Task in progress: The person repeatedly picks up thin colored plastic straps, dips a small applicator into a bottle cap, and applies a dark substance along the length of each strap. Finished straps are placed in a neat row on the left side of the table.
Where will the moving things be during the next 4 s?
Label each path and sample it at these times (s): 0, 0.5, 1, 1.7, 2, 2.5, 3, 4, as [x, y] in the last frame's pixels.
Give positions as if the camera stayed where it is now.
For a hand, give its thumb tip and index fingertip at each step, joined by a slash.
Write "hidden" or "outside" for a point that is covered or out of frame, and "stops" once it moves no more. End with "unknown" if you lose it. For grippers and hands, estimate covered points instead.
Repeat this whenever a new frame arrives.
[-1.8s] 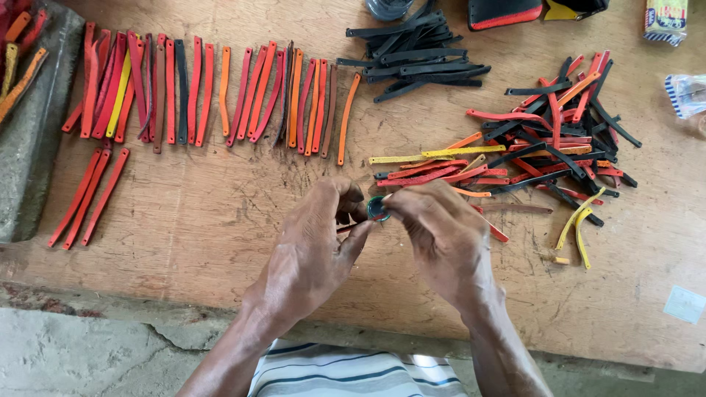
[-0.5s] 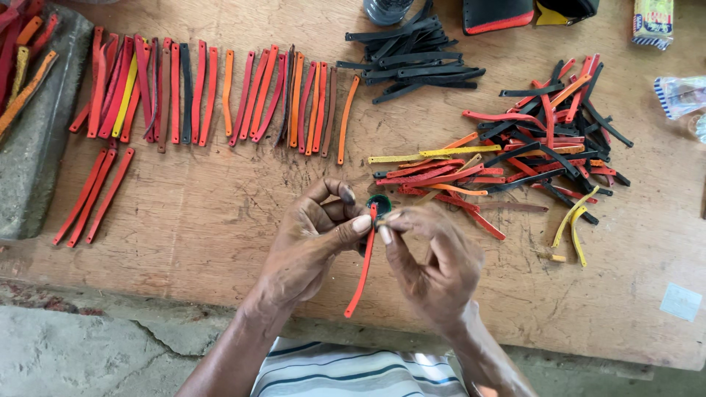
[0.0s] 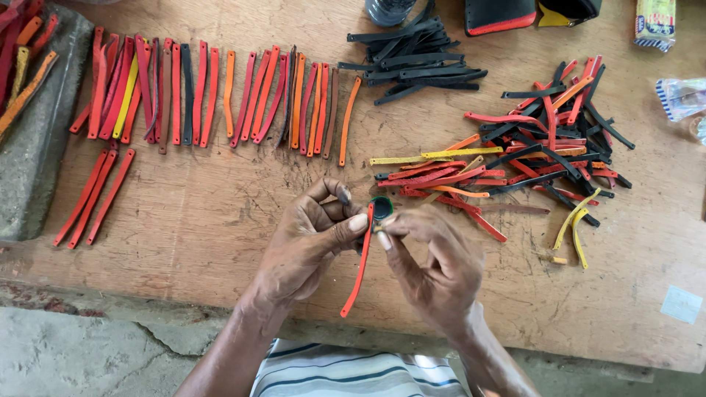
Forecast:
red plastic strap: [362, 262] [363, 260] [368, 252] [355, 244] [359, 247] [357, 230] [359, 220] [358, 218]
small dark-stained applicator: [378, 227] [383, 216] [381, 205] [370, 227] [375, 200] [363, 242] [367, 229] [373, 231]
left hand: [360, 218]/[349, 201] [366, 222]/[352, 206] [363, 223]/[360, 203] [350, 219]/[352, 192] [356, 223]/[358, 193] [350, 226]/[351, 175] [353, 234]/[350, 170] [354, 244]/[347, 162]
right hand: [384, 237]/[394, 225] [386, 226]/[397, 216] [388, 214]/[396, 200] [372, 237]/[383, 228] [380, 209]/[391, 197] [366, 249]/[377, 242] [370, 239]/[377, 226] [382, 239]/[391, 229]

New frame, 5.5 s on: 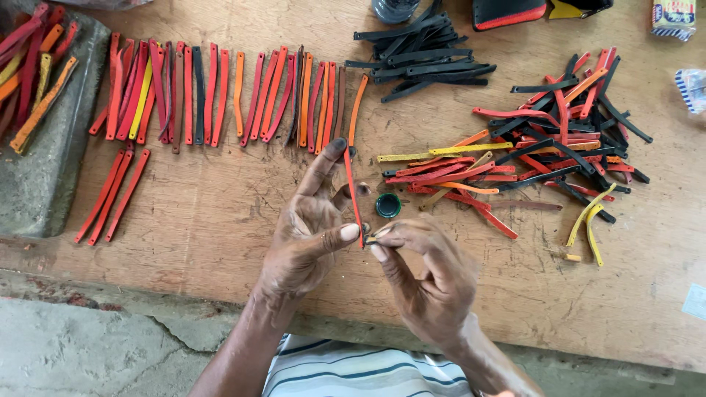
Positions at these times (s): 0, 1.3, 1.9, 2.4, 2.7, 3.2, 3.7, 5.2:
red plastic strap: [354, 196] [365, 206] [371, 221] [377, 233] [345, 194] [318, 196] [215, 204] [215, 210]
small dark-stained applicator: [371, 239] [373, 226] [377, 220] [391, 175] [410, 184] [356, 229] [300, 232] [294, 226]
left hand: [357, 237]/[340, 145] [363, 246]/[352, 153] [369, 259]/[366, 162] [374, 269]/[373, 170] [346, 222]/[327, 149] [315, 241]/[318, 204] [201, 250]/[193, 218] [214, 220]/[182, 191]
right hand: [375, 250]/[389, 240] [375, 235]/[387, 223] [380, 227]/[394, 217] [400, 182]/[408, 172] [419, 191]/[430, 178] [364, 237]/[374, 224] [312, 239]/[313, 225] [304, 233]/[305, 219]

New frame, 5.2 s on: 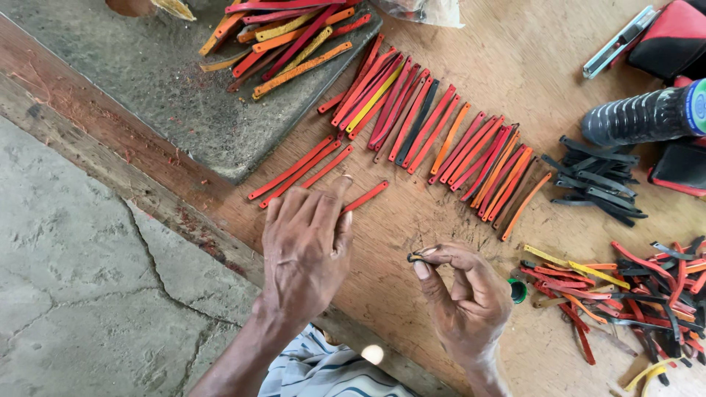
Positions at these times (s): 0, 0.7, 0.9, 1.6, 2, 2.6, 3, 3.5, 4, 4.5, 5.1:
red plastic strap: [351, 206] [342, 177] [325, 172] stops
yellow plastic strap: [599, 275] [599, 275] [599, 275] [599, 275] [599, 275] [623, 251] [622, 247] [539, 237] [531, 270] [551, 299] [556, 301]
small dark-stained applicator: [416, 257] [416, 264] [422, 271] [504, 321] [539, 327] [533, 300] [539, 296] [515, 280] [518, 278] [536, 288] [540, 291]
left hand: [349, 216]/[344, 179] [341, 197]/[340, 166] [376, 241]/[404, 211] [534, 263]/[557, 256] [567, 258]/[579, 256] [569, 240]/[573, 233] [566, 232]/[581, 231] [501, 241]/[504, 236] [493, 275]/[508, 262] [523, 303]/[535, 290] [528, 299]/[523, 288]
right hand: [422, 267]/[433, 257] [423, 275]/[433, 264] [428, 282]/[441, 272] [504, 333]/[524, 329] [540, 338]/[557, 337] [532, 305]/[548, 303] [539, 299]/[554, 296] [512, 288]/[524, 277] [518, 286]/[529, 281] [539, 299]/[554, 288] [541, 299]/[557, 289]

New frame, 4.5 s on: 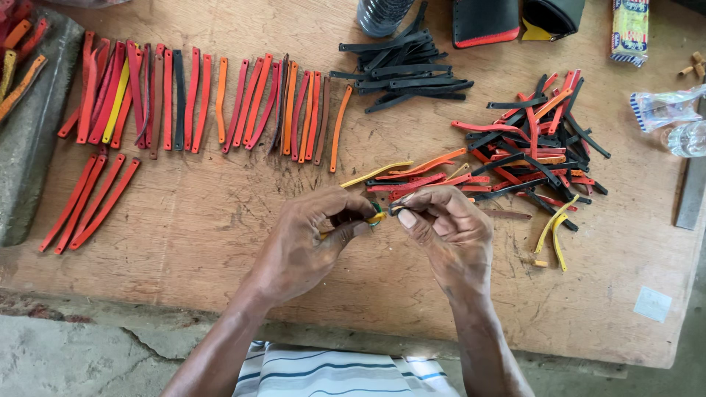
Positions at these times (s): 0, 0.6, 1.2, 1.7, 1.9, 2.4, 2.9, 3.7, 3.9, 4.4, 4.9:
yellow plastic strap: [370, 221] [375, 221] [374, 219] [363, 255] [367, 260] [363, 257] [358, 256] [353, 246] [347, 250] [347, 238] [348, 239]
small dark-stained applicator: [396, 208] [390, 212] [386, 212] [386, 208] [387, 206] [379, 204] [378, 203] [367, 212] [368, 203] [358, 218] [362, 204]
left hand: [371, 232]/[378, 214] [372, 227]/[368, 217] [370, 229]/[370, 218] [366, 228]/[369, 216] [366, 224]/[369, 217] [364, 222]/[367, 213] [359, 219]/[362, 212] [349, 224]/[343, 205] [347, 228]/[343, 206] [341, 222]/[339, 195] [343, 225]/[345, 192]
right hand: [404, 217]/[412, 201] [396, 219]/[402, 203] [395, 217]/[403, 203] [393, 217]/[404, 204] [397, 217]/[408, 202] [387, 213]/[399, 202] [387, 214]/[400, 203] [375, 221]/[385, 209] [374, 212]/[386, 199] [363, 227]/[374, 214] [367, 212]/[378, 200]

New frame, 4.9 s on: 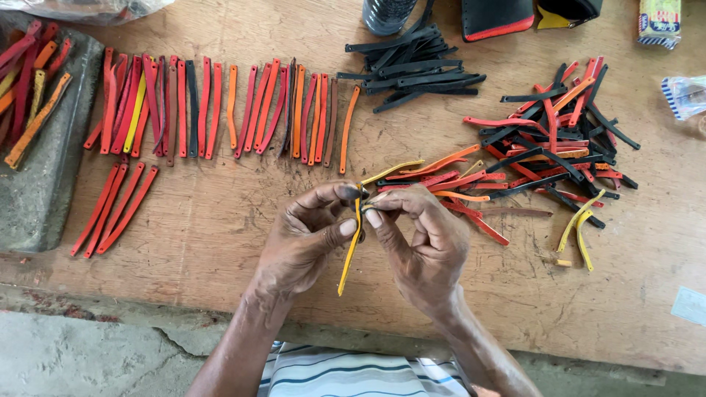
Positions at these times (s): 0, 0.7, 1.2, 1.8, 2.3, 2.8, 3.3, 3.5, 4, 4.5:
yellow plastic strap: [353, 241] [358, 242] [359, 243] [355, 226] [356, 226] [353, 212] [359, 212] [354, 204] stops
small dark-stained applicator: [367, 206] [373, 191] [374, 186] [363, 237] [365, 238] [359, 247] [368, 219] [364, 248] [365, 257] [374, 251]
left hand: [350, 228]/[352, 195] [353, 233]/[352, 195] [352, 235]/[353, 198] [347, 230]/[345, 177] [347, 233]/[348, 191] [347, 237]/[343, 172] [354, 250]/[353, 172] [353, 245]/[345, 161] stops
right hand: [373, 215]/[383, 202] [379, 197]/[392, 185] [379, 193]/[390, 179] [366, 244]/[377, 234] [367, 245]/[380, 234] [360, 257]/[371, 245] [375, 227]/[384, 215] [367, 256]/[376, 245] [370, 261]/[380, 252] [378, 258]/[390, 250]

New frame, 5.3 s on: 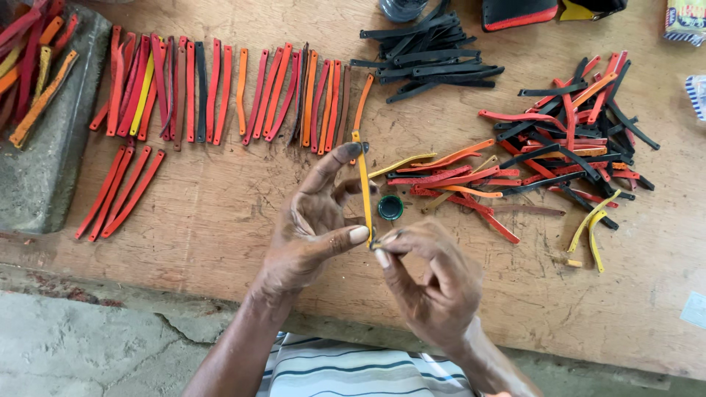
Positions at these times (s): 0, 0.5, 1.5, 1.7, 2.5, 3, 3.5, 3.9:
yellow plastic strap: [365, 190] [364, 193] [372, 217] [368, 206] [329, 219] [320, 215] [345, 232] [366, 245]
small dark-stained applicator: [376, 246] [372, 252] [386, 188] [378, 206] [402, 244] [390, 249] [395, 245] [392, 239]
left hand: [362, 235]/[350, 148] [361, 236]/[352, 151] [368, 258]/[369, 172] [367, 246]/[363, 158] [337, 240]/[316, 185] [302, 230]/[310, 207] [334, 245]/[345, 225] [365, 258]/[362, 246]
right hand: [378, 256]/[389, 245] [378, 259]/[390, 247] [390, 194]/[404, 180] [384, 216]/[395, 203] [408, 251]/[417, 239] [394, 256]/[403, 244] [402, 256]/[407, 240] [400, 250]/[408, 233]

